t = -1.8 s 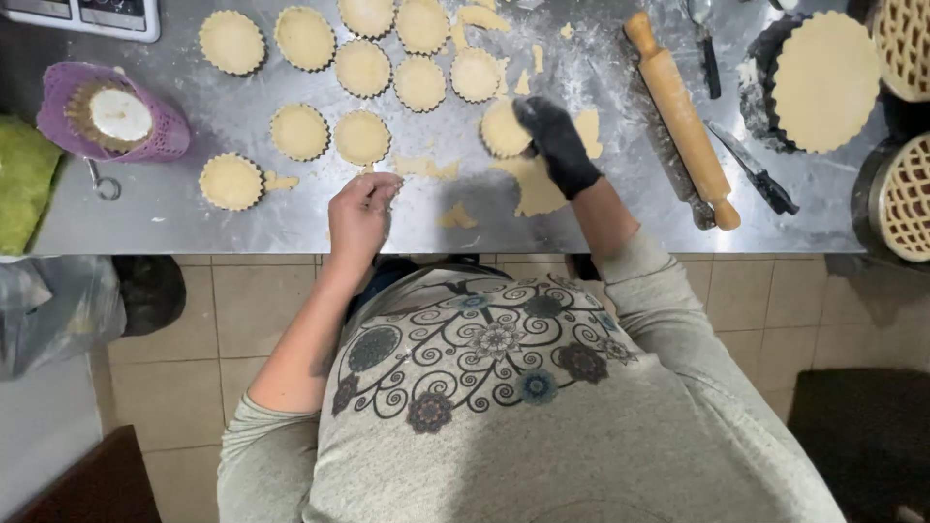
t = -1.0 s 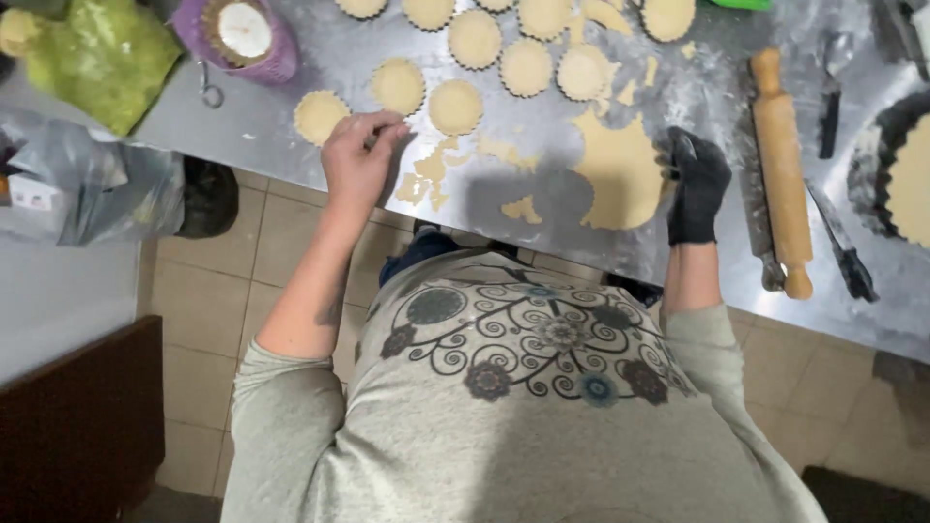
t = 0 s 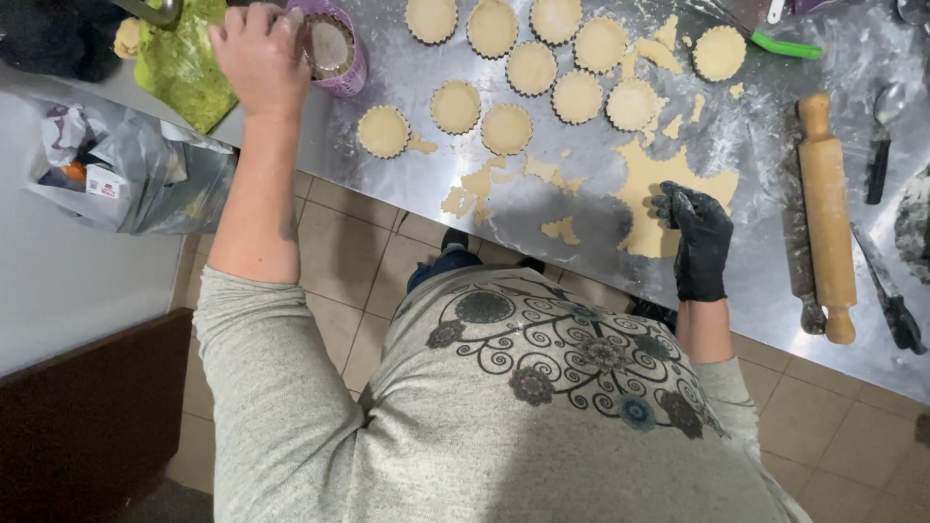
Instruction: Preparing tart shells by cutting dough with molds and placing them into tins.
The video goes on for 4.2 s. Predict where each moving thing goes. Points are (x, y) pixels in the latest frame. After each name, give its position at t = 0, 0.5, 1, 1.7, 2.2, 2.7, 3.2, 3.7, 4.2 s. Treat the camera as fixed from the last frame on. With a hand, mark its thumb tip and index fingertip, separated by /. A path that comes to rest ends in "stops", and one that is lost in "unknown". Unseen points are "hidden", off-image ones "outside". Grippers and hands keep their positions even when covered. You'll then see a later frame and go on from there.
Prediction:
small fluted tart tin: (325, 46) (541, 156) (647, 178) (634, 170) (636, 181) (636, 181) (628, 183) (631, 182) (620, 181)
left hand: (290, 39)/(294, 20) (502, 129)/(506, 123) (554, 182)/(564, 158) (532, 188)/(534, 169) (537, 191)/(540, 171) (565, 208)/(573, 198) (597, 207)/(620, 145) (594, 205)/(595, 169) (617, 182)/(595, 174)
right hand: (678, 197)/(667, 186) (612, 213)/(576, 180) (612, 200)/(663, 154) (607, 192)/(640, 151) (607, 182)/(624, 146) (613, 188)/(620, 157) (601, 194)/(615, 157) (614, 201)/(649, 164) (615, 202)/(642, 181)

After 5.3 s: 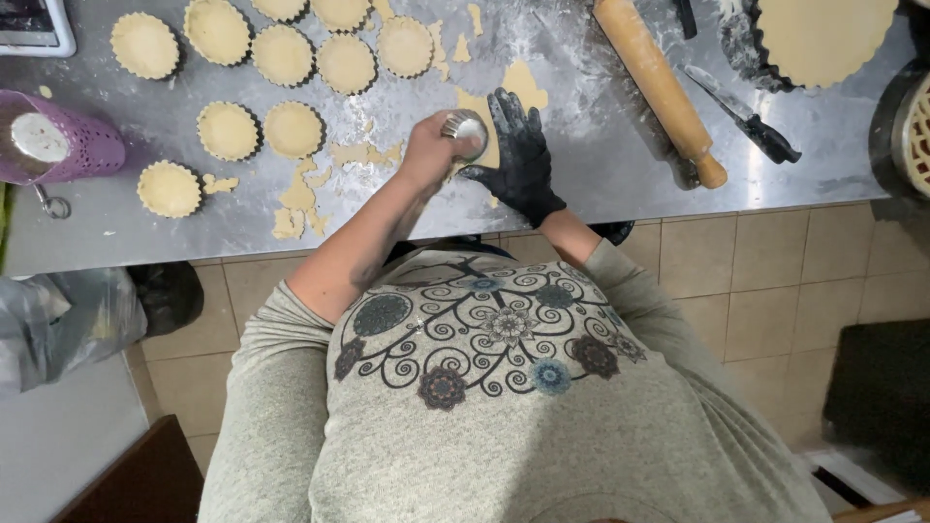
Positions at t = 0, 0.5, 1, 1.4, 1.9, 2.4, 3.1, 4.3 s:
small fluted tart tin: (464, 135) (422, 119) (418, 138) (406, 150) (390, 160) (390, 165) (389, 173) (371, 161)
left hand: (477, 142)/(475, 120) (442, 130)/(436, 92) (432, 160)/(454, 123) (423, 144)/(411, 118) (417, 149)/(413, 136) (417, 151)/(417, 141) (424, 162)/(415, 154) (427, 159)/(402, 146)
right hand: (464, 172)/(494, 103) (463, 163)/(473, 111) (470, 128)/(449, 116) (456, 133)/(447, 117) (434, 141)/(423, 127) (431, 149)/(423, 123) (428, 145)/(423, 137) (417, 128)/(423, 113)

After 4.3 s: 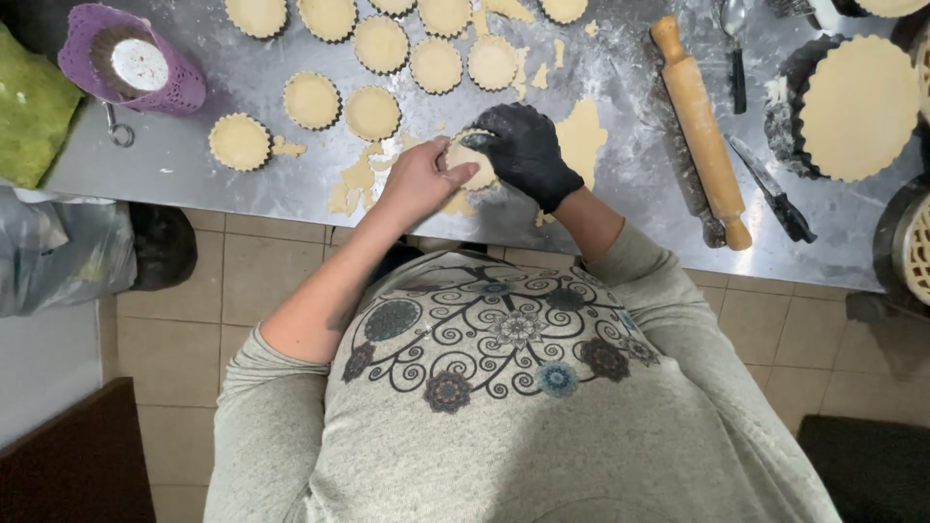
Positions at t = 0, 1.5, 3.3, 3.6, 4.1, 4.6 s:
small fluted tart tin: (472, 160) (469, 158) (402, 96) stops
small fluted tart tin: (138, 64) (138, 64) hidden (481, 192) (519, 131) (515, 130)
right hand: (471, 141)/(479, 128) (471, 140)/(469, 138) (617, 142)/(600, 130) (504, 182)/(475, 165) (499, 148)/(538, 103) (519, 157)/(555, 112)

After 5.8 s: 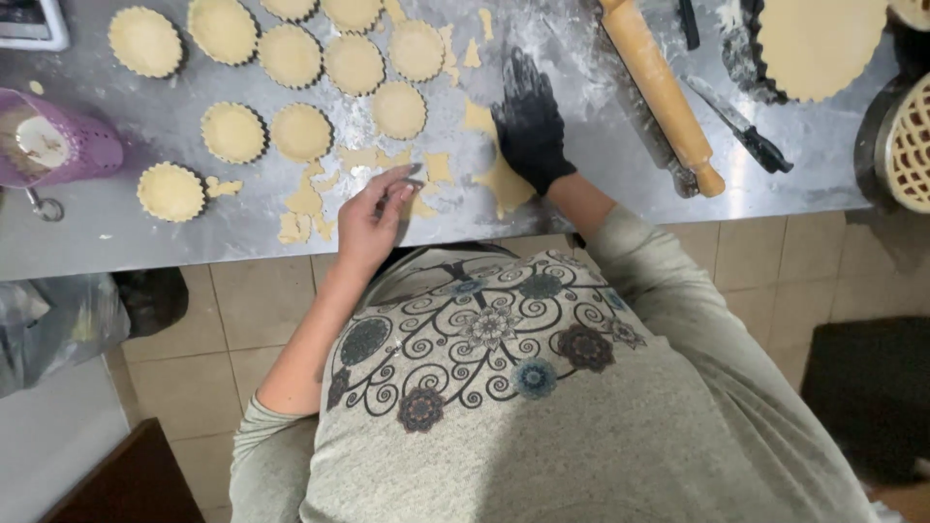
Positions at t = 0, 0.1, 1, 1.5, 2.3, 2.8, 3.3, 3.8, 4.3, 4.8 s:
small fluted tart tin: hidden hidden (475, 107) (473, 108) (477, 112) (478, 125) (470, 143) (447, 148) (431, 148) (447, 155)
left hand: (408, 193)/(406, 172) (412, 194)/(411, 174) (485, 147)/(450, 91) (477, 140)/(449, 91) (483, 142)/(451, 97) (476, 156)/(447, 97) (442, 128)/(448, 138) (456, 150)/(447, 126) (439, 146)/(432, 124) (450, 151)/(440, 122)
right hand: (500, 113)/(507, 92) (502, 113)/(508, 94) (512, 95)/(504, 83) (490, 69)/(489, 69) (476, 77)/(491, 80) (471, 145)/(481, 114) (482, 152)/(468, 146) (486, 154)/(482, 117) (497, 141)/(495, 123) (446, 140)/(445, 121)

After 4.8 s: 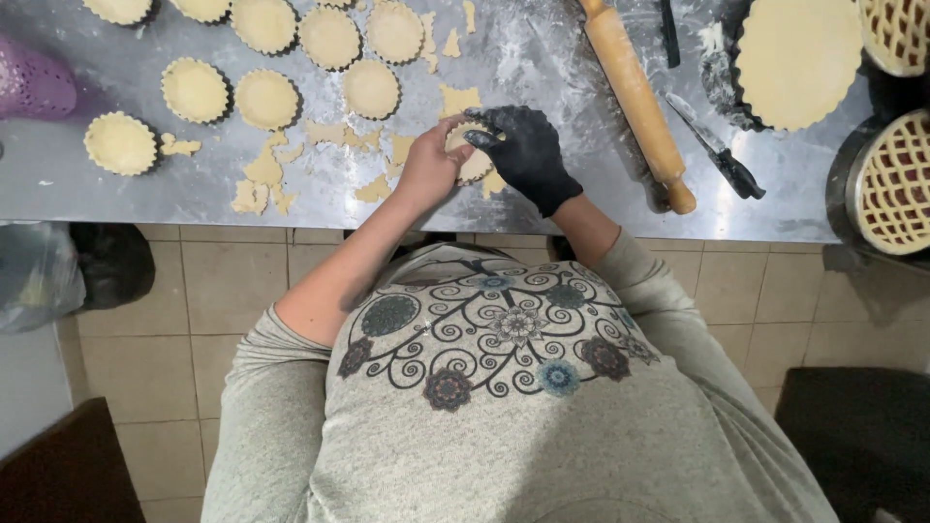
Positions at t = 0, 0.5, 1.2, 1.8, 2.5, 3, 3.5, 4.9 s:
small fluted tart tin: (469, 151) (470, 153) (466, 143) (460, 138) (463, 149) (459, 150) (336, 79) (151, 2)
left hand: (473, 148)/(467, 118) (464, 159)/(454, 116) (462, 149)/(433, 96) (453, 143)/(439, 105) (452, 149)/(423, 89) (453, 152)/(419, 88) (326, 75)/(317, 62) unknown
right hand: (473, 136)/(473, 117) (472, 133)/(475, 114) (468, 125)/(467, 117) (467, 123)/(464, 111) (456, 128)/(454, 111) (450, 130)/(446, 117) (439, 122)/(437, 92) (558, 139)/(556, 129)

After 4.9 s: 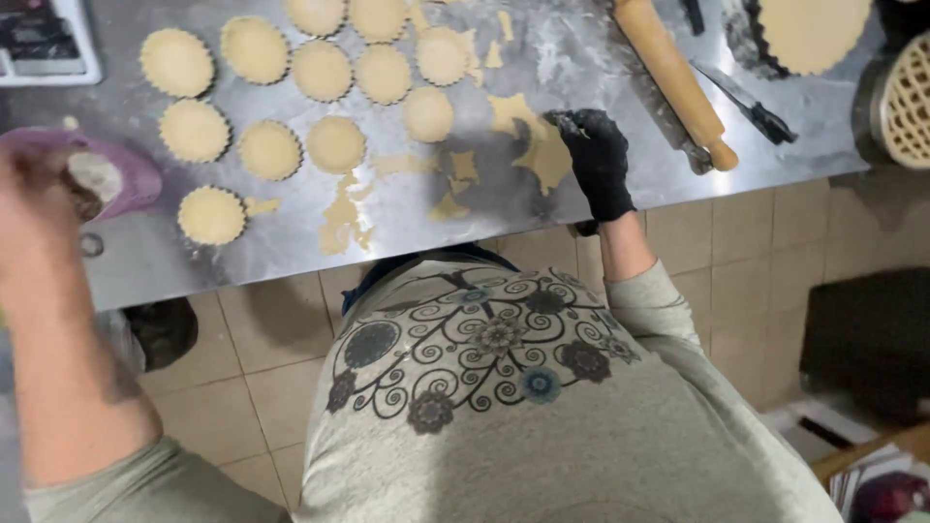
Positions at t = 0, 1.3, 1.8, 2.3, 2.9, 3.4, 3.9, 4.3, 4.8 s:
small fluted tart tin: hidden (337, 136) (545, 171) (547, 125) (498, 107) (493, 122) hidden hidden hidden
right hand: (564, 125)/(560, 116) (540, 121)/(517, 110) (506, 164)/(484, 148) (512, 145)/(533, 109) (477, 145)/(500, 74) (513, 117)/(516, 76) (497, 127)/(517, 87) (505, 136)/(530, 96) (491, 134)/(521, 95)

